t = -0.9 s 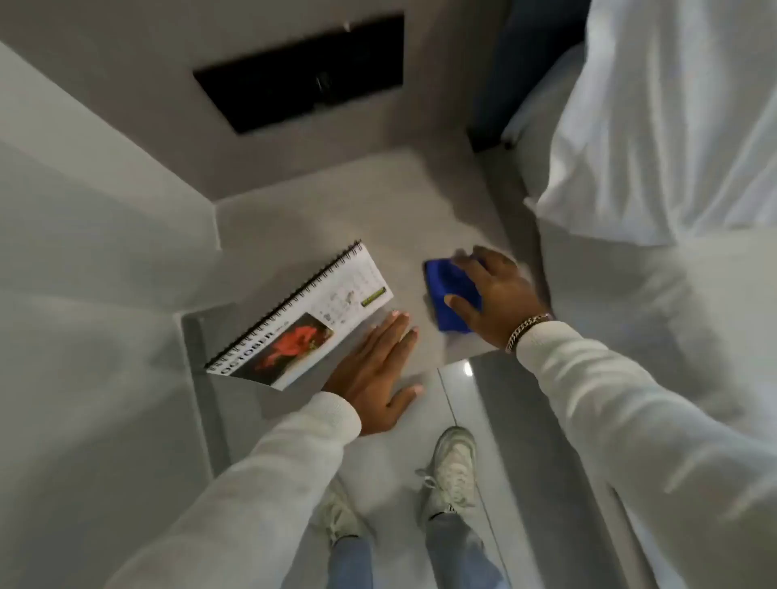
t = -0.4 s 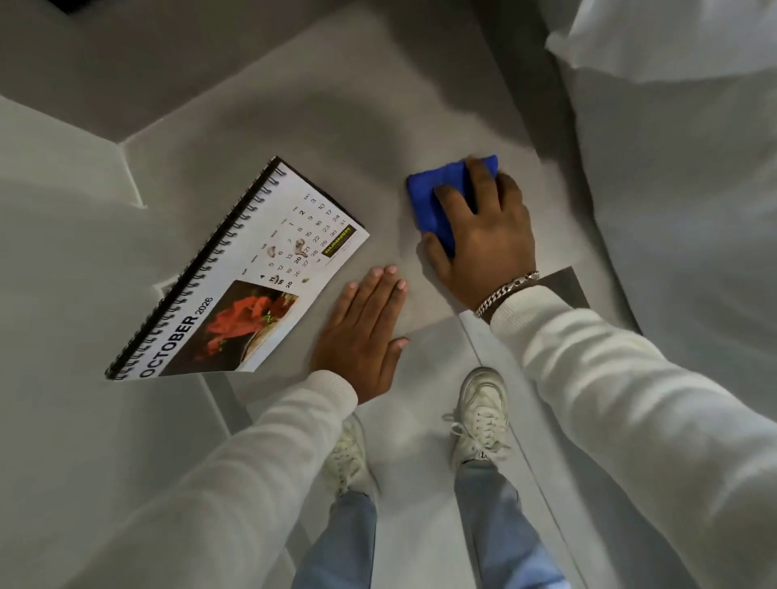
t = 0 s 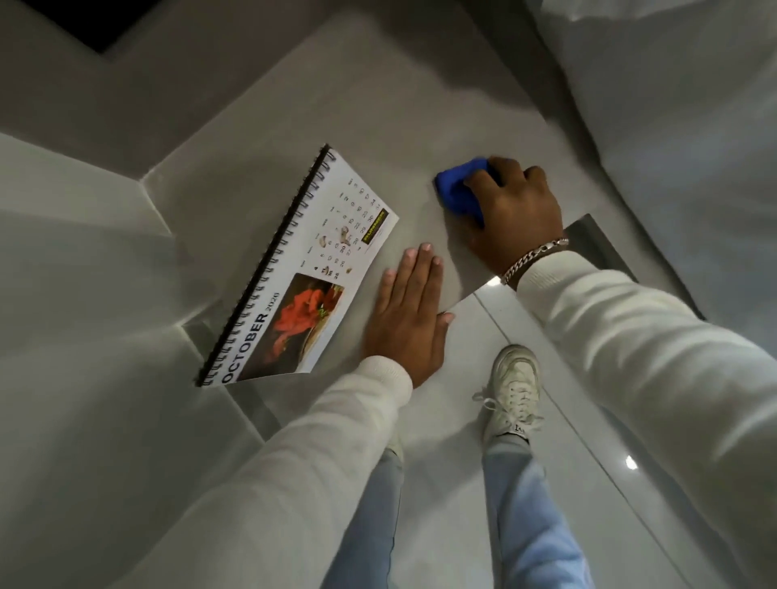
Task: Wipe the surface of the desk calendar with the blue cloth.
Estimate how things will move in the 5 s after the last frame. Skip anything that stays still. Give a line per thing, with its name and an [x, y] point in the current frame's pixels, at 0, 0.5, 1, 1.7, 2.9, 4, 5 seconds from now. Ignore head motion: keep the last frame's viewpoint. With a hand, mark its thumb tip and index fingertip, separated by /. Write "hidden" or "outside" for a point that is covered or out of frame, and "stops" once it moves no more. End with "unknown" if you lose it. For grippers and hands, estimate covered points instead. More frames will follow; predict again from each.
blue cloth: [467, 192] [451, 283] [355, 298] [349, 281] [333, 289] [337, 272] [456, 244]
left hand: [446, 311]/[431, 261] [334, 303]/[294, 209] [332, 289]/[310, 189] [335, 284]/[311, 183] [331, 290]/[316, 184] [332, 291]/[316, 187] [332, 292]/[314, 192]
right hand: [470, 213]/[476, 176] [447, 290]/[462, 259] [348, 296]/[381, 262] [333, 285]/[372, 256] [312, 300]/[344, 265] [317, 290]/[354, 252] [451, 259]/[457, 221]

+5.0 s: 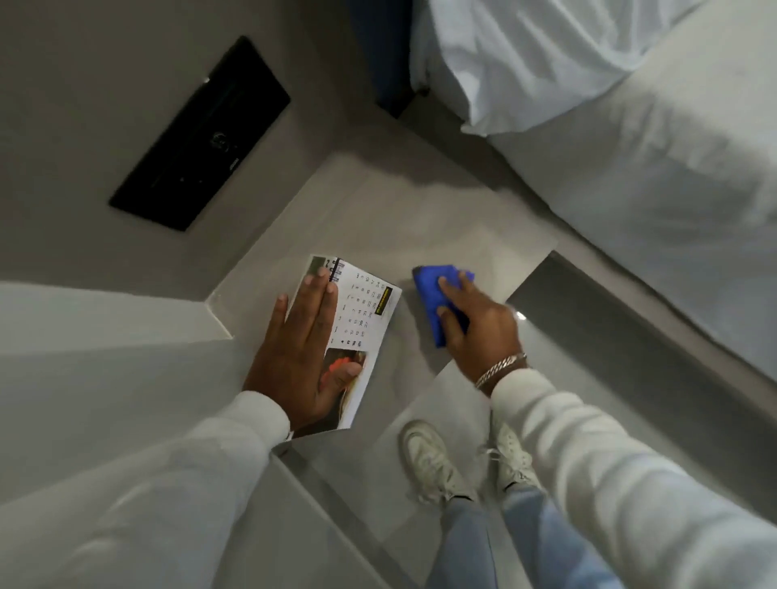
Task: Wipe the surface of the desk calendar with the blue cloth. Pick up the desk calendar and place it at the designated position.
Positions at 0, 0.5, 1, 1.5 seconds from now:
spiral-bound desk calendar: [340, 342] [333, 346] [315, 363] [277, 314]
blue cloth: [443, 301] [455, 269] [466, 262] [466, 262]
left hand: [355, 357]/[330, 287] [355, 358]/[329, 286] [238, 448]/[226, 438] [196, 383]/[211, 362]
right hand: [444, 313]/[442, 283] [445, 313]/[448, 257] [331, 281]/[341, 232] [310, 229]/[316, 207]

